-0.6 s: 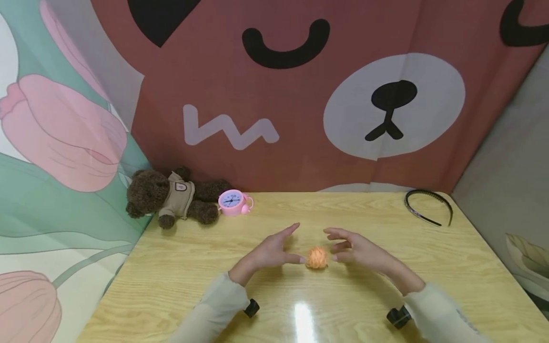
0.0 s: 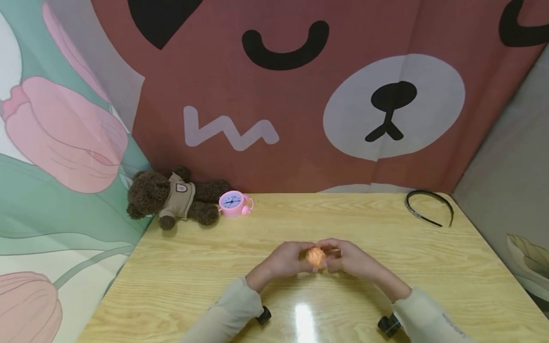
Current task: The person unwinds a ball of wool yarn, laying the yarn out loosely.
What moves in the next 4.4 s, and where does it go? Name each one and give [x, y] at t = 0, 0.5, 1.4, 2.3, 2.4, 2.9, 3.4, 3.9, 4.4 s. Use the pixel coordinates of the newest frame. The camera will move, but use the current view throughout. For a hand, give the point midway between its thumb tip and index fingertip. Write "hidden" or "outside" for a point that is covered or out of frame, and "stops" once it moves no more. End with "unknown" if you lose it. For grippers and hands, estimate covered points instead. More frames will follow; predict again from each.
orange ball of yarn: [316, 257] [311, 235] [309, 218] [303, 218] [302, 219] [294, 215] [289, 213] [291, 212] [298, 216]
left hand: [319, 257] [316, 236] [315, 213] [313, 213] [313, 213] [307, 210] [301, 210] [302, 209] [309, 211]
right hand: [322, 254] [321, 232] [318, 219] [334, 210] [340, 208] [365, 199] [402, 196] [402, 197] [330, 212]

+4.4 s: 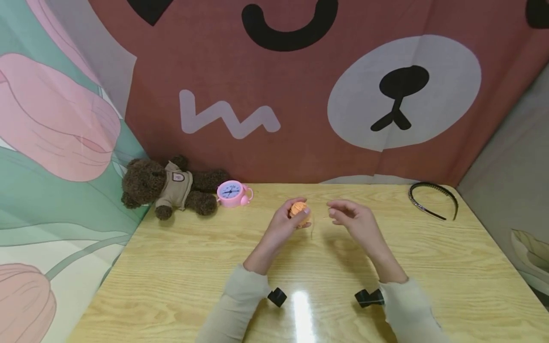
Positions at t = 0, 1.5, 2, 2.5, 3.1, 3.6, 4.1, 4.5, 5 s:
orange ball of yarn: [299, 210] [304, 209] [304, 209] [298, 206] [290, 202] [295, 206] [301, 212] stops
left hand: [311, 204] [311, 202] [310, 202] [303, 198] [296, 196] [297, 199] [308, 202] stops
right hand: [333, 206] [335, 204] [313, 224] [319, 216] [360, 198] [349, 200] [313, 217] [318, 220] [350, 201]

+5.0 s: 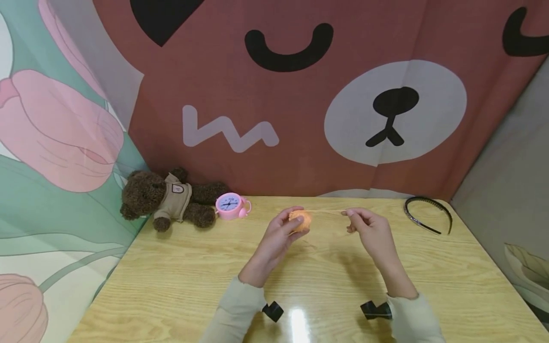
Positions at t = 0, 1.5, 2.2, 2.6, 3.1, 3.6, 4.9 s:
orange ball of yarn: [299, 221] [288, 215] [299, 218] [299, 220] [300, 218] [296, 216] [284, 210]
left hand: [306, 213] [290, 206] [301, 209] [302, 213] [307, 213] [301, 209] [287, 202]
right hand: [347, 212] [381, 205] [300, 238] [307, 233] [310, 231] [322, 223] [386, 201]

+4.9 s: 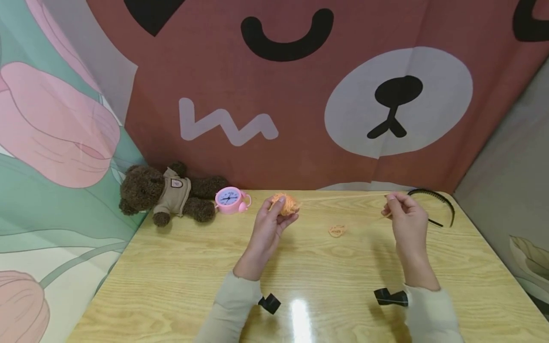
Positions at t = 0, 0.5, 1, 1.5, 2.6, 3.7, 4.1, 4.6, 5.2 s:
orange ball of yarn: [284, 205] [299, 211] [302, 214] [301, 210] [286, 201] [284, 213] [287, 213] [298, 220] [301, 223]
left hand: [286, 197] [301, 202] [306, 207] [298, 202] [282, 197] [288, 199] [291, 200] [303, 206] [310, 209]
right hand: [387, 195] [328, 211] [322, 218] [333, 210] [372, 195] [430, 190] [417, 190] [321, 219] [347, 212]

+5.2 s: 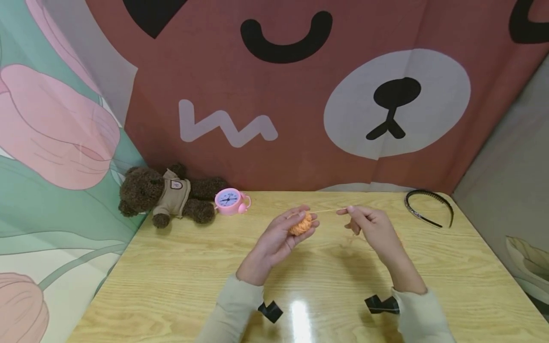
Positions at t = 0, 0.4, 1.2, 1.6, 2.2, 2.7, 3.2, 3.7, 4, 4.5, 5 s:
orange ball of yarn: [300, 224] [298, 222] [311, 234] [310, 235] [301, 227] [296, 223] [286, 217] [273, 212] [271, 213] [264, 213] [263, 210]
left hand: [310, 210] [308, 211] [321, 223] [320, 224] [309, 217] [304, 214] [289, 206] [275, 201] [273, 202] [265, 202] [263, 201]
right hand: [346, 213] [381, 197] [385, 197] [323, 234] [361, 213] [394, 201] [407, 198] [438, 196] [442, 195] [443, 196] [426, 196]

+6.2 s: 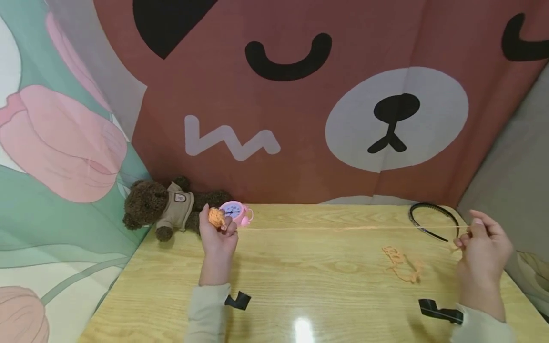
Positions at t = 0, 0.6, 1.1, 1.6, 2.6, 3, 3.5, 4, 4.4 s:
orange ball of yarn: [217, 218] [172, 210] [149, 213] [196, 204] [294, 210] [288, 208] [274, 208] [267, 207] [261, 207]
left hand: [214, 211] [169, 201] [145, 203] [193, 193] [300, 202] [291, 201] [277, 198] [269, 198] [263, 196]
right hand: [474, 214] [507, 225] [541, 244] [471, 224] [307, 237] [332, 222] [351, 212] [401, 199] [435, 200]

